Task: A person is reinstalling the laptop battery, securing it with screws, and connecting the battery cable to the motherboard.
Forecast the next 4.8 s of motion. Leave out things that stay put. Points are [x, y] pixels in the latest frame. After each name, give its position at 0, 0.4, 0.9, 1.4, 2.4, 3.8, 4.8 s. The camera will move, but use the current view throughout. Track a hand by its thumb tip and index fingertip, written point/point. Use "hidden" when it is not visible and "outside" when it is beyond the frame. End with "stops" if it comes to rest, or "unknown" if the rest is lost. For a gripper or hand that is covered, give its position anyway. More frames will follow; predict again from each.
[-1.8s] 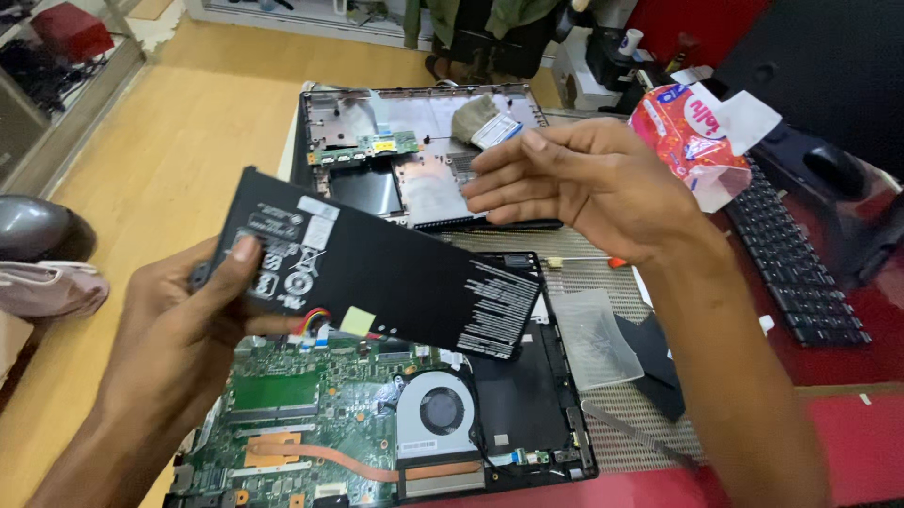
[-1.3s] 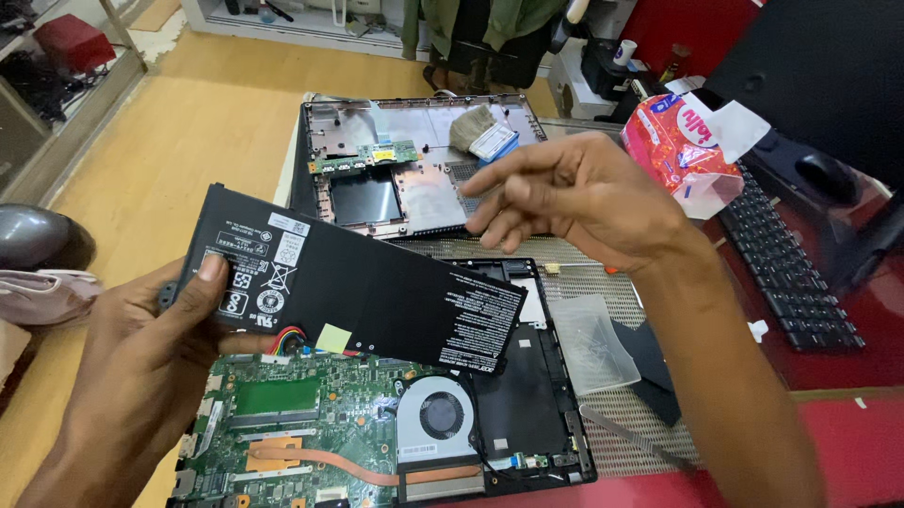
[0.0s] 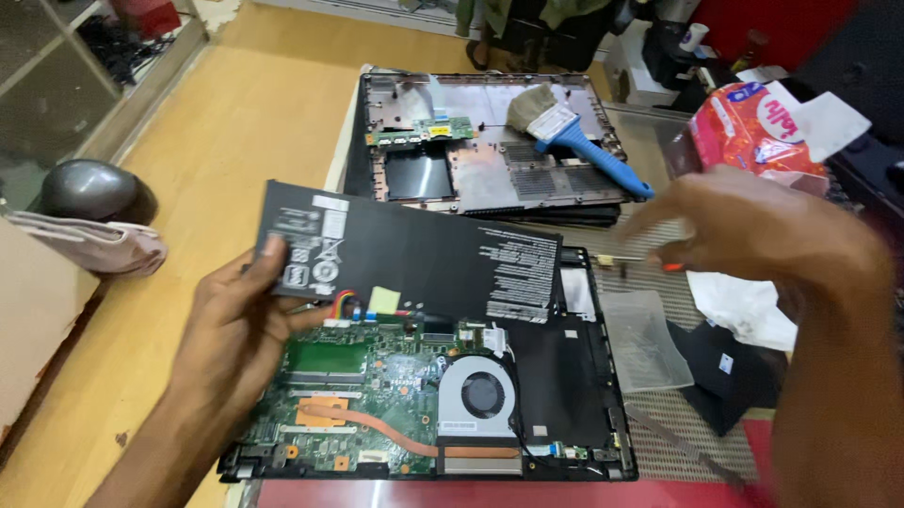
black laptop battery: [410, 257] [433, 236] [438, 226] [522, 204] [406, 265] [400, 269] [419, 268]
left hand: [282, 251]/[311, 248] [336, 233]/[345, 245] [304, 197]/[287, 175] [291, 223]/[299, 197] [327, 316]/[317, 198] [259, 295]/[271, 248] [287, 301]/[282, 239]
right hand: [664, 274]/[619, 250] [500, 321]/[472, 169] [530, 318]/[494, 152] [602, 234]/[554, 227] [479, 338]/[455, 226] [460, 323]/[441, 235] [479, 316]/[453, 230]

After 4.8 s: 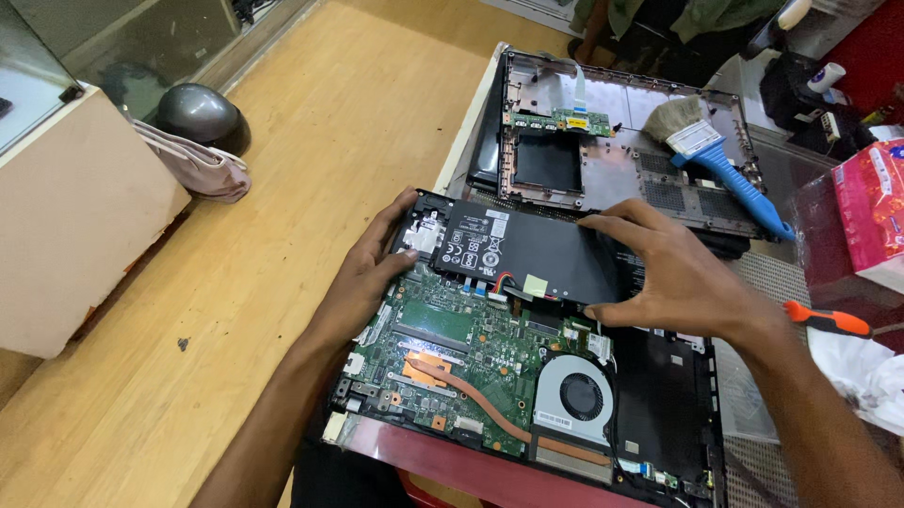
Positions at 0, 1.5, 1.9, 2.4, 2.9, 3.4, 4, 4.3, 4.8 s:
black laptop battery: [537, 258] [554, 270] [551, 274] [540, 274] [537, 275] [549, 272] stops
left hand: [414, 260]/[417, 199] [429, 262]/[451, 220] [427, 261]/[451, 220] [432, 257]/[452, 221] [430, 259]/[449, 224] [428, 259]/[454, 226] [493, 305]/[515, 280] [492, 294]/[498, 300] [476, 294]/[517, 312]
right hand: [591, 320]/[580, 228] [634, 311]/[620, 236] [645, 351]/[633, 277] [693, 320]/[686, 281] [691, 317]/[682, 282] [652, 326]/[654, 297] [613, 337]/[608, 291] stops

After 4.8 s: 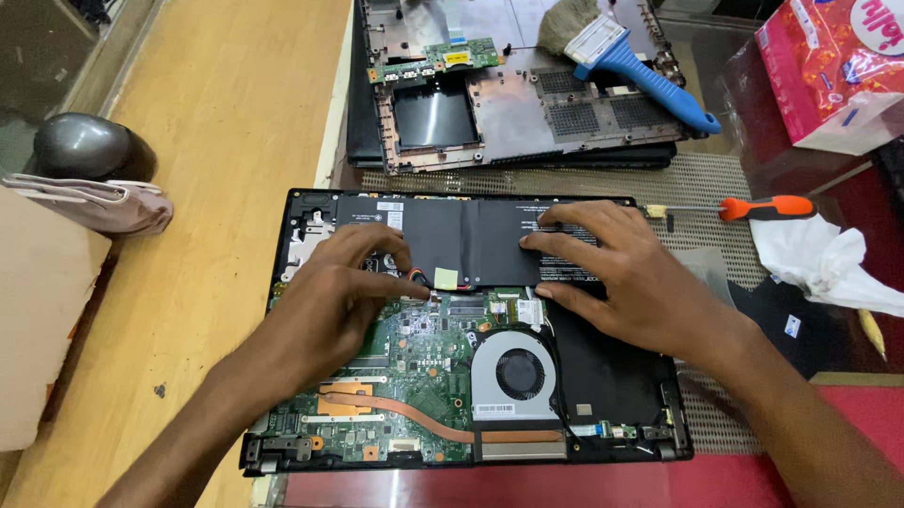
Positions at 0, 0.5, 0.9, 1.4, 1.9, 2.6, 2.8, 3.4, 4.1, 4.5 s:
left hand: [383, 295]/[432, 303] [406, 287]/[427, 292] [374, 285]/[419, 286] [399, 300]/[429, 297] [407, 303]/[429, 303] [423, 307]/[416, 318] [422, 305]/[412, 321] [398, 304]/[395, 311] [397, 298]/[389, 306] [392, 296]/[386, 309]
right hand: [542, 297]/[528, 249] [540, 298]/[527, 249] [539, 300]/[526, 250] [538, 301]/[523, 251] [539, 304]/[523, 254] [540, 303]/[526, 254] [538, 303]/[523, 253] [507, 331]/[482, 288] [422, 304]/[422, 304] [418, 297]/[425, 302]

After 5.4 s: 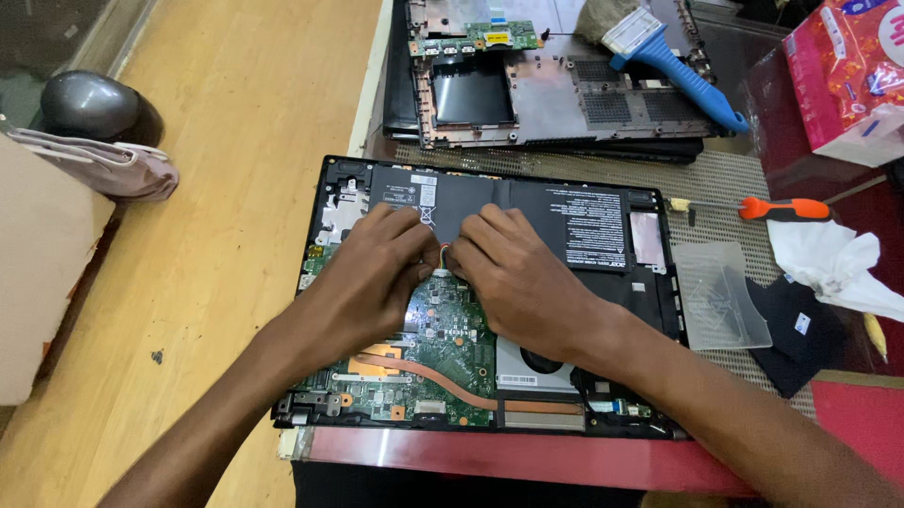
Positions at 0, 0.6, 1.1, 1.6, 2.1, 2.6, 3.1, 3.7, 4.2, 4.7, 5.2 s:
orange and black screwdriver: [753, 209] [753, 209] [753, 209] [784, 189] [812, 172] [832, 180] [766, 179] [847, 165] [736, 222] [789, 182] [804, 178]
clear plastic screw tray: [720, 295] [720, 295] [720, 295] [720, 295] [720, 295] [720, 295] [720, 295] [720, 295] [769, 294] [809, 242] [802, 231]
left hand: [427, 265]/[423, 279] [436, 278]/[431, 278] [441, 271]/[466, 248] [441, 270]/[464, 236] [437, 265]/[455, 245] [432, 258]/[455, 257] [431, 263]/[449, 260] [379, 251]/[361, 283] [387, 249]/[386, 247] [384, 246]/[389, 240] [390, 248]/[396, 248]
right hand: [456, 265]/[463, 273] [512, 234]/[510, 224] [561, 224]/[554, 216] [757, 194]/[734, 191] [788, 187]/[759, 174] [879, 131]/[894, 121] [746, 199]/[751, 186] [825, 170]/[875, 175] [727, 261]/[721, 238] [784, 217]/[807, 212] [801, 208]/[834, 202]

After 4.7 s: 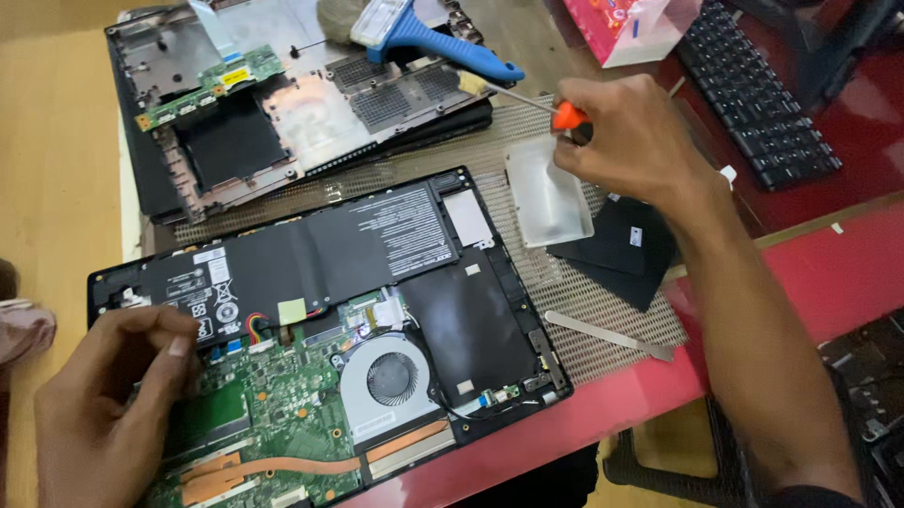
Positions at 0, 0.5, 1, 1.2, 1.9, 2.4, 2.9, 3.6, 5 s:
orange and black screwdriver: [565, 116] [571, 108] [587, 107] [657, 126] [641, 114] [462, 228] [445, 256] [436, 268] [425, 261]
clear plastic screw tray: [548, 190] [545, 178] [528, 166] stops
left hand: [182, 349]/[187, 339] [191, 348]/[201, 343] [196, 349]/[208, 345] [208, 350]/[218, 352] [205, 349]/[221, 344] [304, 317]/[298, 266] [313, 319]/[313, 304] [314, 320]/[298, 320] [231, 295]/[236, 279]
right hand: [574, 150]/[587, 139] [581, 137]/[600, 123] [563, 147]/[577, 96] [677, 150]/[655, 113] [637, 138]/[627, 99] [474, 251]/[449, 223] [456, 274]/[434, 254] [447, 289]/[424, 263] [442, 285]/[418, 253]

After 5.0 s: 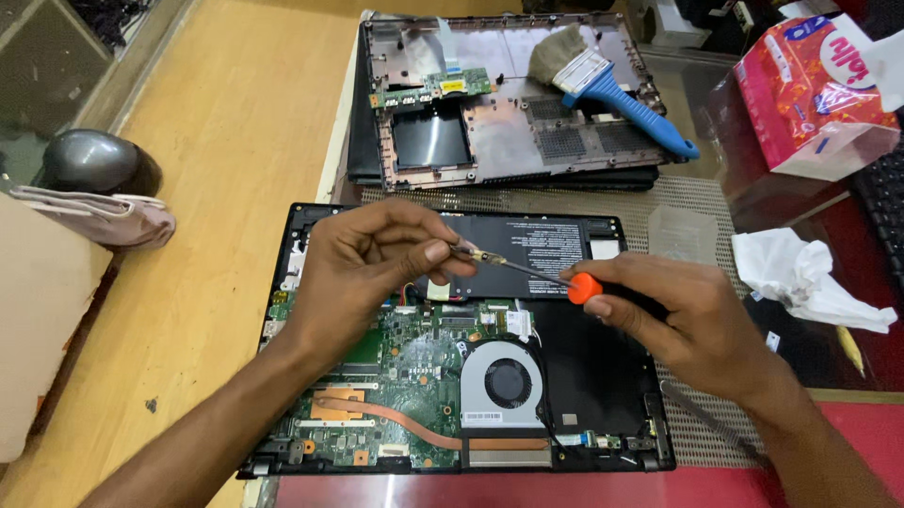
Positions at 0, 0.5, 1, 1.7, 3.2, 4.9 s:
orange and black screwdriver: [581, 288] [571, 290] [610, 267] [640, 246] [611, 271] hidden
left hand: [452, 257]/[455, 246] [444, 245]/[440, 236] [428, 252]/[432, 245] [409, 305]/[398, 322] [338, 270]/[365, 244] [362, 318]/[348, 240]
right hand: [596, 314]/[580, 279] [578, 314]/[569, 281] [599, 283]/[613, 251] [628, 261]/[652, 227] [594, 300]/[619, 298] unknown

